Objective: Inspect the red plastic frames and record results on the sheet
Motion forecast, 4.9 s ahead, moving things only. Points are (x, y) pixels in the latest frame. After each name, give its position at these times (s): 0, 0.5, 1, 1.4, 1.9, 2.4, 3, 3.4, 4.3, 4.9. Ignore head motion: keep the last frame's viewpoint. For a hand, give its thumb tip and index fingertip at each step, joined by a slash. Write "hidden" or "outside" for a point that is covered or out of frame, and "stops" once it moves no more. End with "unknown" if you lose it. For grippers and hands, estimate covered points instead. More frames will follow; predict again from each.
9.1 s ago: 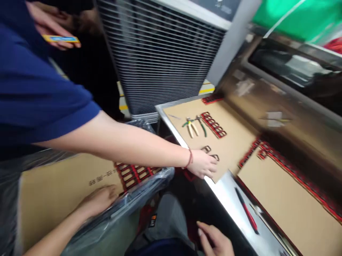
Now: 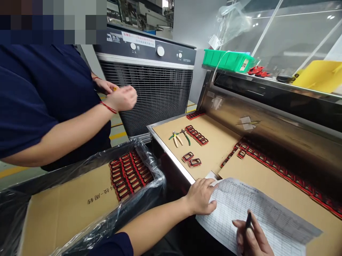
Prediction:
red and black pen: (248, 225) (223, 216) (238, 216) (226, 206) (233, 216) (257, 238) (252, 228) (257, 220) (273, 224) (264, 218)
white paper record sheet: (251, 219) (247, 230) (243, 219) (242, 220) (240, 226) (234, 221) (231, 220) (223, 214) stops
left hand: (216, 203)/(219, 186) (209, 195)/(214, 184) (208, 190)/(217, 180) (207, 198)/(213, 180) (207, 200)/(209, 186) (212, 199)/(212, 190) (220, 213)/(221, 203) (215, 206)/(212, 193) (220, 224)/(222, 209) (220, 222)/(223, 208)
right hand: (246, 227)/(247, 210) (227, 228)/(219, 221) (240, 214)/(228, 199) (227, 212)/(228, 197) (227, 214)/(231, 205) (242, 218)/(243, 215) (239, 212)/(234, 205) (239, 203)/(238, 208) (263, 227)/(269, 216) (263, 224)/(265, 216)

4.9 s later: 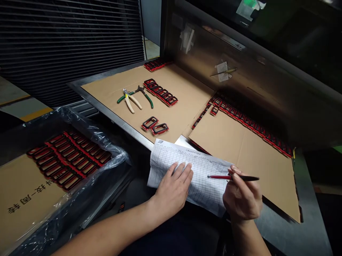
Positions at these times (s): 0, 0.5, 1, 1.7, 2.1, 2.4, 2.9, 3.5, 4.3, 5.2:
red and black pen: (233, 178) (223, 177) (240, 190) (225, 177) (239, 182) (225, 168) (218, 174) (217, 171) (216, 174) (215, 173)
white paper record sheet: (191, 177) (189, 173) (185, 181) (192, 176) (189, 176) (190, 177) (191, 171) (191, 169) stops
left hand: (190, 185)/(193, 171) (193, 185)/(193, 170) (191, 174)/(192, 170) (188, 182)/(191, 171) (191, 185)/(192, 171) (193, 186)/(194, 172) (193, 186)/(194, 171) (194, 184)/(193, 169) stops
right hand: (231, 180)/(236, 179) (221, 178)/(219, 175) (229, 171)/(233, 172) (209, 165)/(210, 165) (227, 166)/(228, 167) (214, 158)/(211, 161) (201, 163)/(201, 168) (202, 162)/(201, 166) (201, 163)/(201, 167) (199, 162)/(200, 166)

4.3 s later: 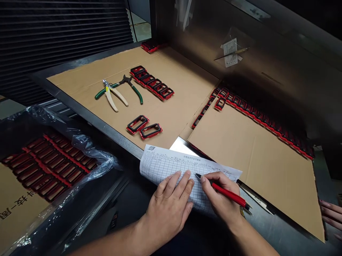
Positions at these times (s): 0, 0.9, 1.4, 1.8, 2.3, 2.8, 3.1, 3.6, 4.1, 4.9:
red and black pen: (223, 191) (222, 190) (221, 190) (221, 190) (221, 190) (221, 190) (220, 190) (221, 190) (221, 190) (232, 189)
right hand: (203, 176)/(204, 180) (201, 174)/(202, 179) (201, 174)/(202, 180) (201, 175)/(202, 180) (201, 174)/(201, 180) (201, 174)/(201, 180) (201, 174)/(201, 180) (201, 174)/(201, 180) (202, 174)/(201, 180) (211, 174)/(212, 174)

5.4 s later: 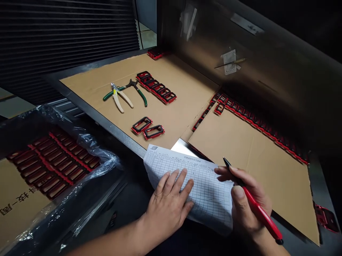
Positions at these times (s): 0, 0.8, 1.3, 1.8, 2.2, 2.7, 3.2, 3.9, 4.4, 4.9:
red and black pen: (253, 202) (257, 227) (258, 236) (223, 210) (224, 206) (225, 210) (226, 210) (225, 211) outside (250, 225)
left hand: (194, 200)/(194, 182) (194, 202)/(193, 183) (193, 201)/(193, 184) (192, 196)/(193, 184) (188, 193)/(188, 180) (185, 194)/(184, 178) (182, 193)/(182, 178) (181, 191)/(178, 174) (184, 194)/(182, 177) (182, 193)/(176, 175)
right hand: (232, 187)/(229, 171) (237, 206)/(245, 205) (249, 218)/(249, 212) (213, 205)/(222, 194) (209, 203)/(227, 189) (209, 203)/(231, 193) (210, 203)/(230, 192) (210, 203)/(230, 192) (226, 227)/(225, 216) (236, 207)/(230, 206)

